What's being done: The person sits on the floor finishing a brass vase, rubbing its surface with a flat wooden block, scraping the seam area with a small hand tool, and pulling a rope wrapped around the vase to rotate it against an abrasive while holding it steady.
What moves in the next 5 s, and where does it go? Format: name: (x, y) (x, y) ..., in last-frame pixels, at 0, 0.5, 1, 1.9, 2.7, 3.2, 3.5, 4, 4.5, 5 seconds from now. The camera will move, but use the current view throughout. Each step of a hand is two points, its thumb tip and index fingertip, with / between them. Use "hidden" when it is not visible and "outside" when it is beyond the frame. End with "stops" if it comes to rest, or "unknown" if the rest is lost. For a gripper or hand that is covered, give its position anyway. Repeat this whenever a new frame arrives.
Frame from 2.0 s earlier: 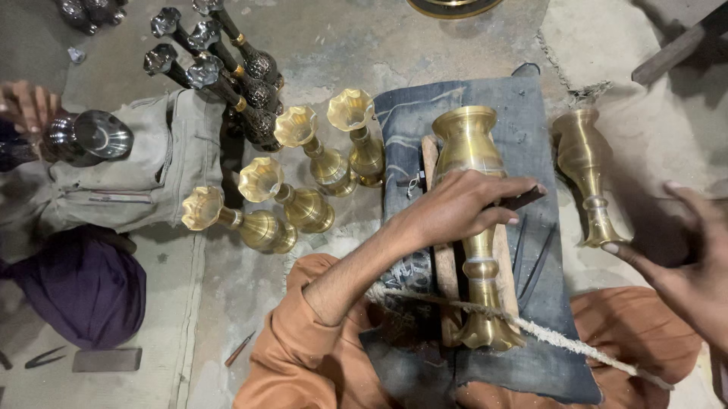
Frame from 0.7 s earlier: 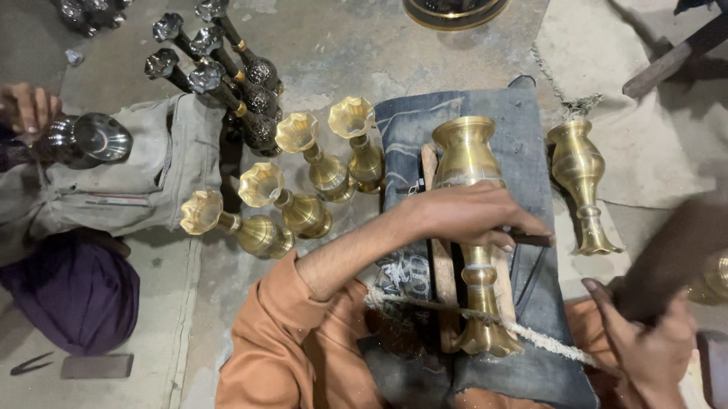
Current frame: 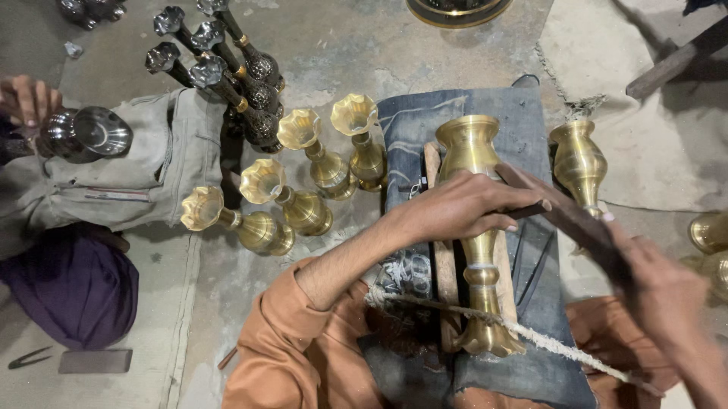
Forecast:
flat dark wooden block: (571, 222) (592, 214) (587, 179) (563, 163) (562, 206) (573, 188) (583, 183) (540, 198) (547, 194) (570, 182)
small metal chisel: (527, 210) (518, 213) (497, 202) (466, 211) (500, 203) (493, 209) (471, 206) (448, 232) (466, 218) (461, 212)
left hand: (512, 232)/(542, 201) (505, 231)/(521, 210) (500, 218)/(502, 198) (480, 217)/(472, 204) (497, 223)/(503, 186) (497, 226)/(503, 197) (482, 221)/(473, 197) (468, 229)/(467, 224) (478, 228)/(467, 228) (479, 216)/(474, 188)
right hand: (617, 269)/(616, 231) (633, 253)/(642, 209) (631, 209)/(650, 174) (615, 205)/(615, 130) (609, 245)/(600, 193) (628, 226)/(628, 181) (619, 206)/(592, 163) (617, 192)/(555, 175) (618, 217)/(603, 160) (615, 233)/(621, 167)

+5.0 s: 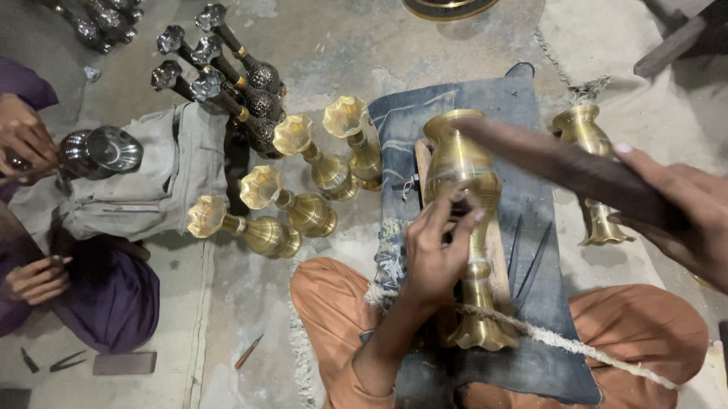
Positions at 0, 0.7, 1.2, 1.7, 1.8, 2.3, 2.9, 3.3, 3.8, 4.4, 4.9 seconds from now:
flat dark wooden block: (574, 170) (624, 163) (656, 151) (613, 230) (655, 207) (660, 195) (641, 247) (658, 254) (644, 246) (615, 230) (631, 212)
small metal chisel: (460, 207) (491, 199) (506, 197) (522, 209) (526, 213) (520, 209) (526, 197) hidden hidden hidden (466, 198)
left hand: (478, 210)/(471, 182) (497, 217)/(493, 183) (503, 220)/(512, 185) (507, 230)/(531, 194) (511, 233)/(539, 196) (506, 233)/(519, 198) (522, 221)/(543, 189) (472, 348)/(480, 327) (514, 354)/(509, 331) (474, 320)/(499, 302) (486, 217)/(474, 188)
right hand: (625, 220)/(626, 152) (632, 216)/(660, 154) (613, 236)/(645, 186) (601, 264)/(641, 221) (600, 266)/(644, 235) (604, 263)/(645, 240) (609, 296)/(649, 272) (614, 310)/(643, 294) (609, 305)/(648, 274) (599, 298)/(635, 257) (661, 280)/(702, 228)

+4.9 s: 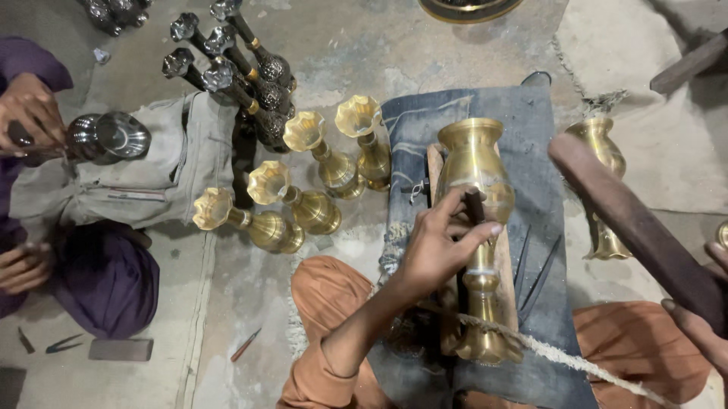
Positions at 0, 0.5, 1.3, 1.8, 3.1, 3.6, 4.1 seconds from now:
flat dark wooden block: (637, 227) (586, 210) (598, 196) (619, 164) (633, 111) (601, 205) (587, 199)
small metal chisel: (474, 206) (489, 209) (485, 212) (488, 209) (479, 218) (481, 217) (487, 221)
left hand: (494, 226)/(482, 195) (496, 226)/(491, 194) (493, 224)/(489, 203) (490, 223)/(487, 198) (485, 229)/(477, 205) (487, 232)/(480, 210) (487, 235)/(484, 220)
right hand: (664, 298)/(709, 248) (658, 272)/(661, 220) (658, 242)/(659, 195) (653, 232)/(653, 186) (649, 236)/(644, 197) (653, 235)/(671, 173) (629, 233)/(638, 190)

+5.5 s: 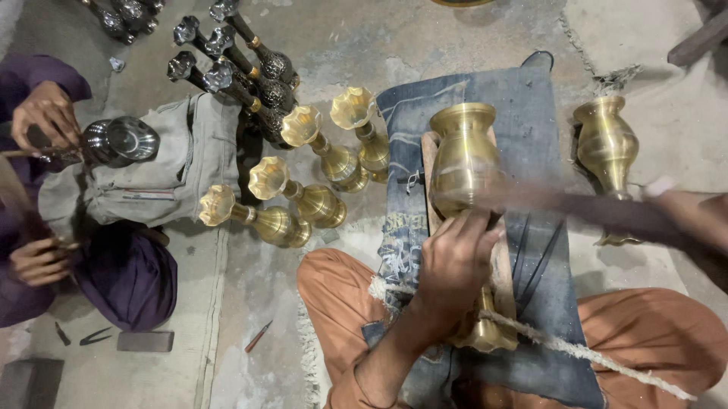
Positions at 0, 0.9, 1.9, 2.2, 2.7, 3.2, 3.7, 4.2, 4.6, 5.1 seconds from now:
flat dark wooden block: (591, 211) (579, 199) (663, 207) (678, 195) (695, 202) (652, 204) (714, 148) (593, 213) (613, 213) (599, 198)
small metal chisel: (493, 219) (512, 196) (522, 199) (522, 201) (519, 204) (521, 207) (514, 211) (512, 218) (502, 217) (517, 203)
left hand: (495, 227)/(495, 211) (512, 219)/(519, 178) (521, 221)/(530, 182) (521, 225)/(529, 187) (518, 227)/(526, 193) (519, 230)/(528, 199) (511, 236)/(519, 207) (510, 239)/(518, 211) (508, 235)/(516, 202) (517, 228)/(525, 186)
right hand: (654, 236)/(657, 188) (634, 256)/(640, 199) (673, 249)/(667, 209) (671, 249)/(665, 213) (678, 250)/(672, 222) (667, 265)/(660, 247) (679, 264)/(676, 231) (691, 257)/(690, 208) (678, 262)/(684, 212) (653, 257)/(668, 198)

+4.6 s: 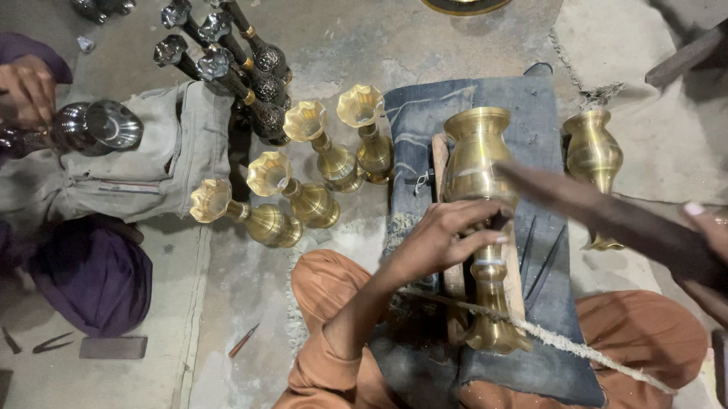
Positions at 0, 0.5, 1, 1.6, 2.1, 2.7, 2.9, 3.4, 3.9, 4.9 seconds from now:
flat dark wooden block: (609, 218) (605, 204) (631, 211) (652, 195) (594, 193) (632, 190) (629, 197) (623, 225) outside outside
small metal chisel: (499, 220) (514, 208) (514, 210) (503, 210) (488, 208) (497, 208) (500, 206) (497, 199) (392, 275) (426, 298)
left hand: (505, 238)/(513, 207) (514, 231)/(521, 191) (515, 230)/(521, 193) (508, 229)/(505, 198) (500, 223)/(488, 188) (502, 226)/(495, 193) (505, 224)/(498, 194) (506, 219)/(503, 193) (412, 291)/(403, 263) (440, 316)/(444, 282)
right hand: (651, 265)/(658, 220) (631, 261)/(648, 206) (653, 247)/(657, 191) (655, 236)/(663, 175) (653, 239)/(646, 184) (653, 221)/(658, 155) (652, 229)/(648, 164) (661, 264)/(658, 210) (583, 352)/(594, 315) (582, 373)/(597, 347)

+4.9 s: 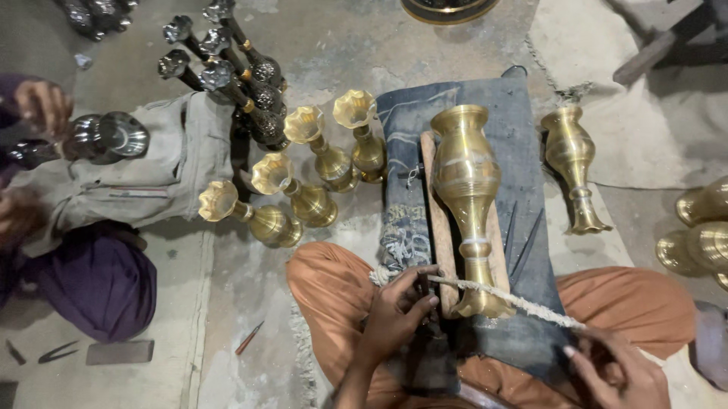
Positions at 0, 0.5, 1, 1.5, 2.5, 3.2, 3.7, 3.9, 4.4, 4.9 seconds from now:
large brass vase: (470, 211) (470, 211) (470, 211) (470, 218) (471, 227) stops
small metal chisel: (422, 286) (463, 295) (505, 305) (550, 315) (510, 305) (510, 303) (508, 303) (508, 307) stops
white rope: (518, 302) (512, 318) (514, 337) (522, 347) stops
left hand: (435, 302)/(437, 271) (438, 321)/(437, 296) (480, 350)/(472, 298) (466, 346)/(458, 301) (460, 344)/(459, 335) (461, 345)/(459, 336) (460, 346)/(458, 335) stops
right hand: (570, 351)/(583, 326) (582, 340)/(585, 322) (559, 359)/(558, 327) (545, 313)/(551, 300) (512, 311)/(516, 301) (508, 311)/(514, 302) (510, 311)/(515, 302) (508, 313)/(513, 306) (507, 317)/(511, 311) (508, 322)/(510, 313)

